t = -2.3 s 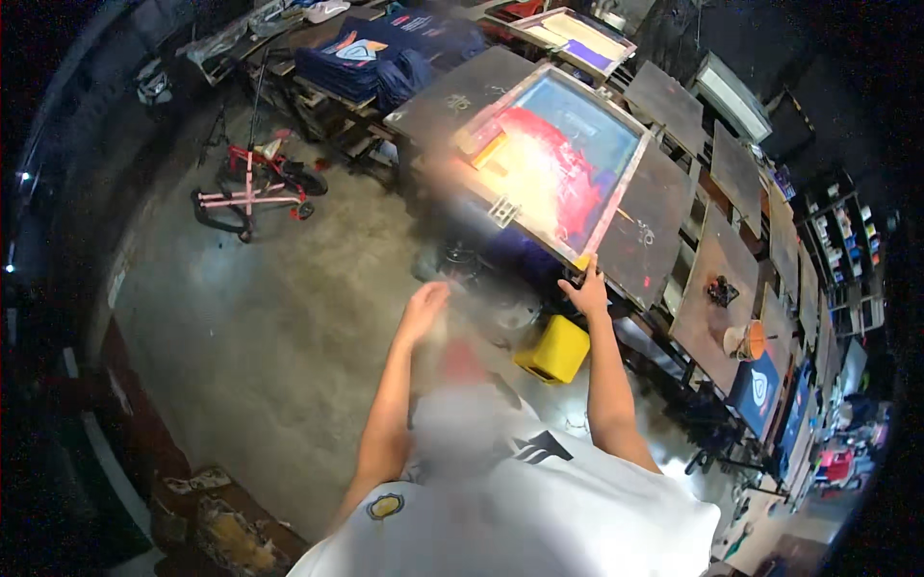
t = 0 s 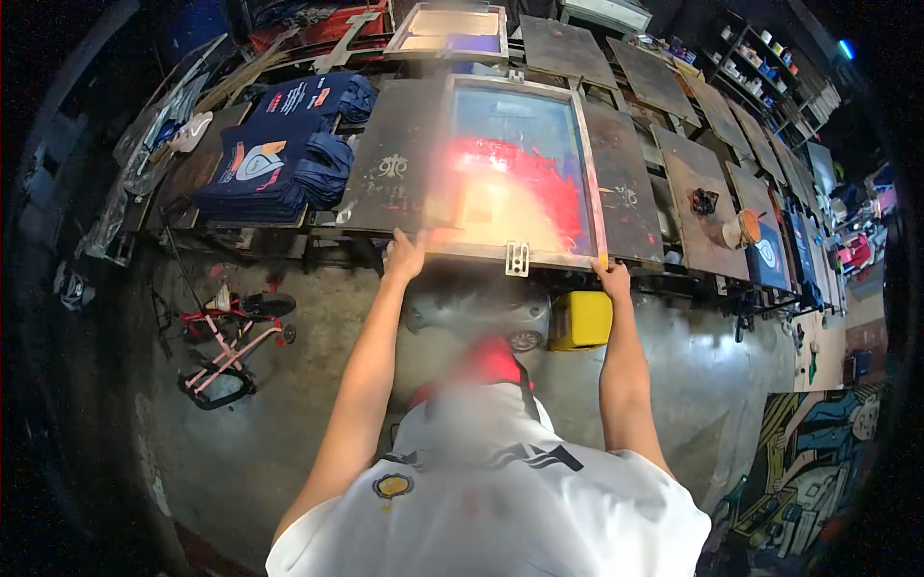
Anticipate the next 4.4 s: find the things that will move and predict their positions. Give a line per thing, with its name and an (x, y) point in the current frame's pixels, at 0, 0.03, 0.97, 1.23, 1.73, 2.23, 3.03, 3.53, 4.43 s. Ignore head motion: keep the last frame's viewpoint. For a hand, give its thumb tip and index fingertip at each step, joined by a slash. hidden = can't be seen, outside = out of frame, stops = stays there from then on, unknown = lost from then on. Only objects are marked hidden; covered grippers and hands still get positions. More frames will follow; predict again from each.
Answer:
wooden screen printing frame with red and blue mesh: (513, 169) (512, 169) (514, 162) (512, 164) (510, 172) (512, 166) (512, 169) (518, 161) (519, 152)
left hand: (424, 231)/(392, 228) (425, 231)/(391, 229) (425, 223)/(394, 230) (424, 224)/(392, 232) (417, 233)/(392, 242) (415, 225)/(397, 234) (415, 229)/(396, 238) (396, 222)/(388, 235) (365, 205)/(377, 228)
right hand: (591, 261)/(603, 268) (592, 261)/(603, 269) (587, 263)/(602, 277) (584, 263)/(598, 279) (581, 268)/(597, 282) (582, 262)/(598, 275) (580, 264)/(593, 272) (600, 233)/(613, 230) (577, 231)/(582, 239)

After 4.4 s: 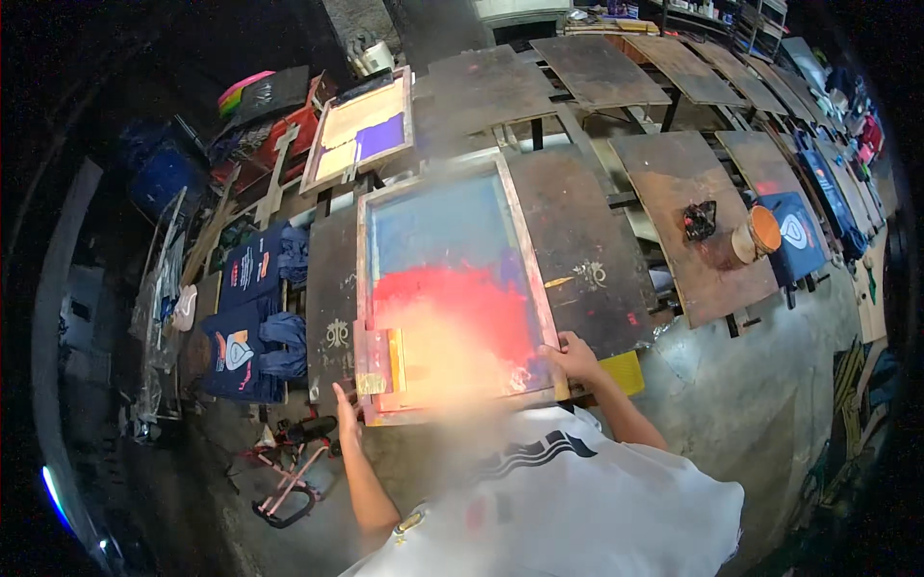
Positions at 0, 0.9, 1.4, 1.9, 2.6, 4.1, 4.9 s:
wooden screen printing frame with red and blue mesh: (450, 286) (440, 315) (498, 324) (636, 389) (779, 457) (834, 297) (805, 224)
wooden squeegee with yellow blade: (381, 361) (366, 380) (387, 367) (512, 387) (730, 447) (811, 302) (790, 259)
left hand: (335, 383)/(361, 388) (319, 401)/(361, 394) (334, 364)/(370, 382) (442, 343)/(478, 374) (679, 392)/(683, 403) (771, 285)/(774, 306) (761, 273)/(764, 283)
right hand: (544, 349)/(559, 341) (538, 374)/(556, 375) (583, 426)/(594, 424) (632, 502)/(632, 504) (723, 544)/(720, 541) (829, 383)/(824, 386) (829, 283)/(827, 283)

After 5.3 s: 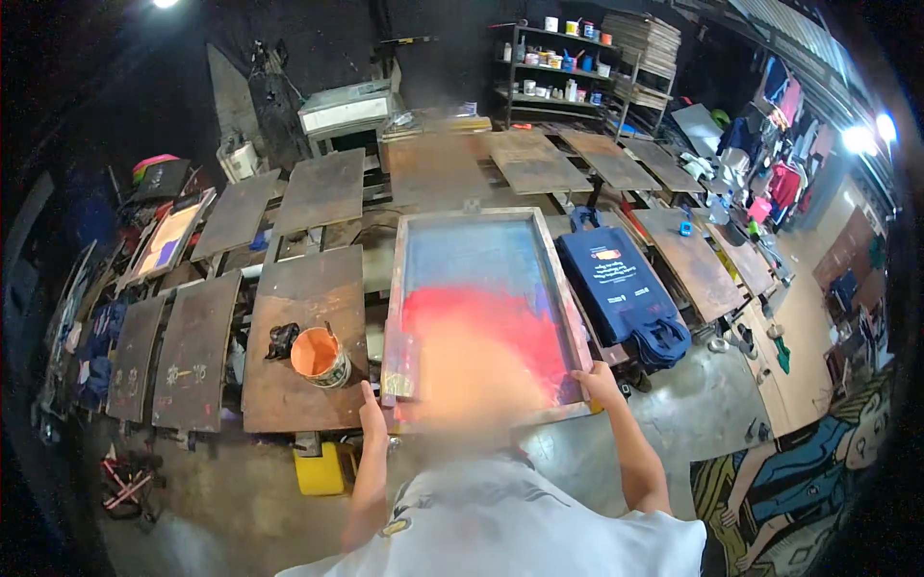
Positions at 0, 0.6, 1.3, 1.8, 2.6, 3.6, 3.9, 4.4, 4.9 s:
wooden squeegee with yellow blade: (400, 366) (409, 348) (413, 368) (420, 360) (421, 360) (422, 369) stops
thin ink spatula: (329, 332) hidden hidden hidden hidden hidden hidden hidden (351, 332)
left hand: (363, 382)/(388, 396) (371, 373)/(389, 389) (361, 398)/(361, 407) (365, 391)/(375, 399) (378, 397)/(390, 402) (397, 400)/(394, 399) (354, 401)/(344, 397) (345, 387)/(303, 359) (347, 384)/(312, 359)
right hand: (573, 375)/(580, 376) (561, 344)/(567, 348) (553, 355)/(562, 355) (560, 346)/(571, 345) (564, 347)/(576, 345) (567, 344)/(581, 333) (471, 317)/(476, 297) (334, 334)/(344, 325) (346, 327)/(353, 323)

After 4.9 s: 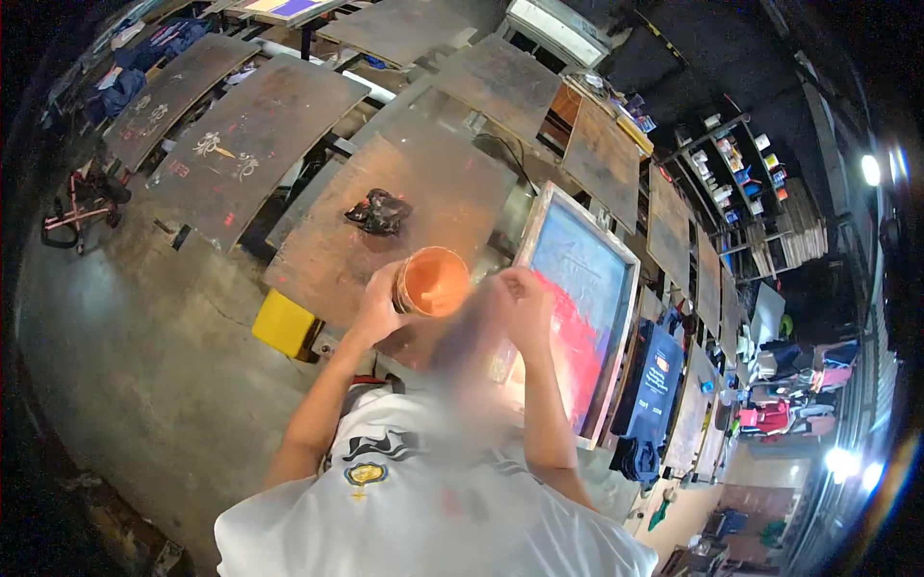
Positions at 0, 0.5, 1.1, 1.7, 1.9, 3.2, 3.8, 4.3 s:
wooden squeegee with yellow blade: (502, 361) (502, 361) (502, 361) (518, 346) (526, 335) (535, 327) (531, 332) (511, 327)
thin ink spatula: (484, 281) (466, 306) (528, 392) (554, 384) (546, 386) (538, 392) (547, 393) (567, 346)
left hand: (426, 315)/(407, 262) (429, 334)/(394, 287) (463, 374)/(444, 348) (480, 358)/(474, 344) (489, 340)/(487, 323) (495, 345)/(491, 329) (491, 334)/(488, 319) (475, 334)/(464, 318)
right hand: (492, 281)/(498, 279) (526, 319)/(521, 323) (564, 389)/(560, 399) (583, 396)/(582, 399) (570, 391)/(567, 395) (553, 394)/(554, 394) (571, 397)/(567, 400) (588, 370)/(586, 374)

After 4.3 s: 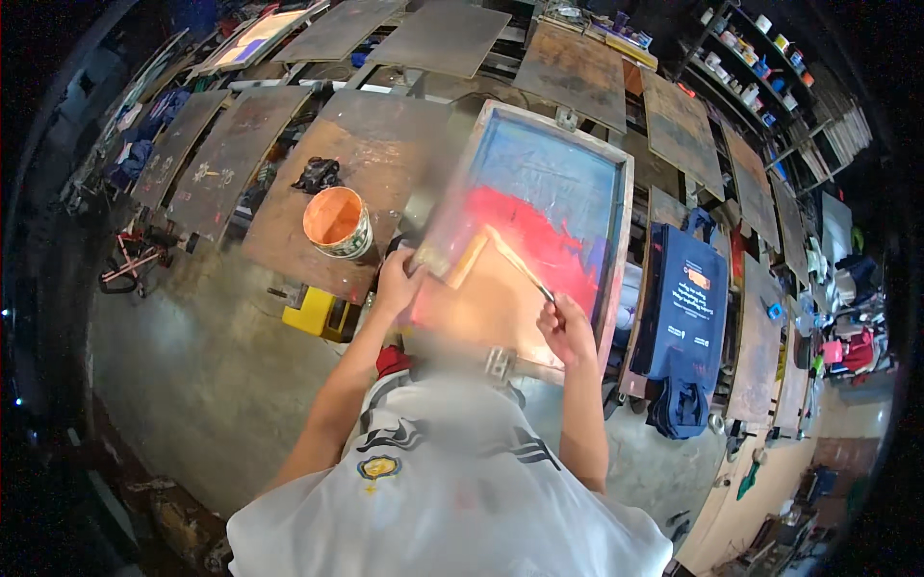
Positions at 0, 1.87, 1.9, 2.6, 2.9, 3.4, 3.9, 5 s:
wooden squeegee with yellow blade: (452, 252) (418, 301) (418, 301) (445, 255) (463, 254) (497, 284) (520, 314) (489, 337)
thin ink spatula: (521, 265) (359, 216) (363, 216) (373, 207) stops
left hand: (426, 268)/(415, 255) (368, 296)/(374, 281) (372, 297)/(377, 283) (427, 293)/(421, 273) (448, 281)/(434, 269) (488, 306)/(482, 286) (475, 349)/(472, 328) (478, 362)/(472, 333)
right hand: (558, 294)/(554, 298) (371, 204)/(378, 204) (374, 205)/(380, 204) (492, 285)/(493, 283) (498, 306)/(497, 303) (518, 267)/(502, 265) (552, 314)/(553, 298) (503, 353)/(499, 336)

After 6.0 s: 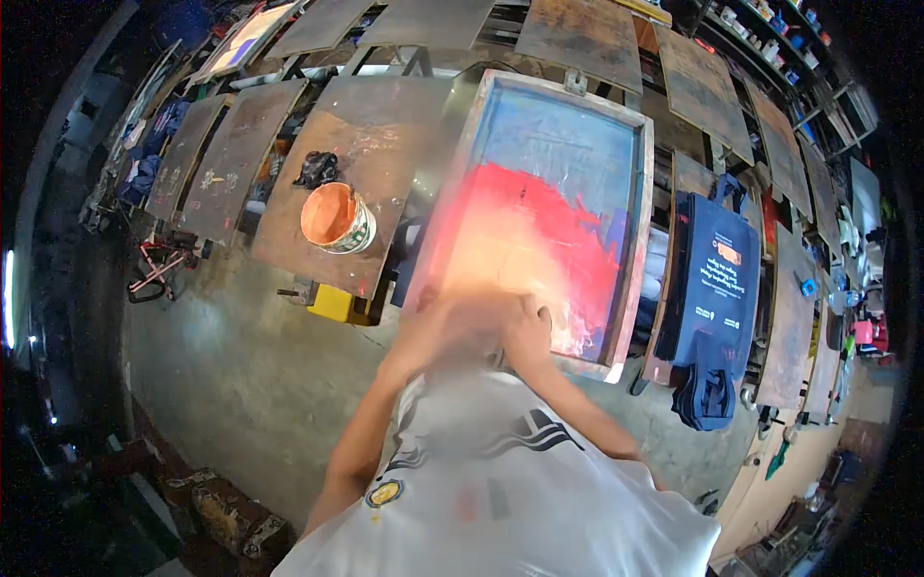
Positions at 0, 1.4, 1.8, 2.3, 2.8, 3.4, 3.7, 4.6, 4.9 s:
left hand: (470, 331)/(463, 301) (483, 341)/(475, 310) (488, 336)/(483, 303) (490, 323)/(478, 293) (507, 336)/(494, 302) (507, 341)/(494, 316) (510, 341)/(497, 315) (442, 333)/(447, 307) (428, 317)/(445, 293)
right hand: (508, 326)/(504, 308) (521, 333)/(521, 324) (526, 323)/(523, 305) (522, 301)/(520, 291) (530, 304)/(519, 290) (540, 297)/(517, 288) (536, 291)/(514, 284) (499, 330)/(497, 310) (486, 320)/(489, 302)

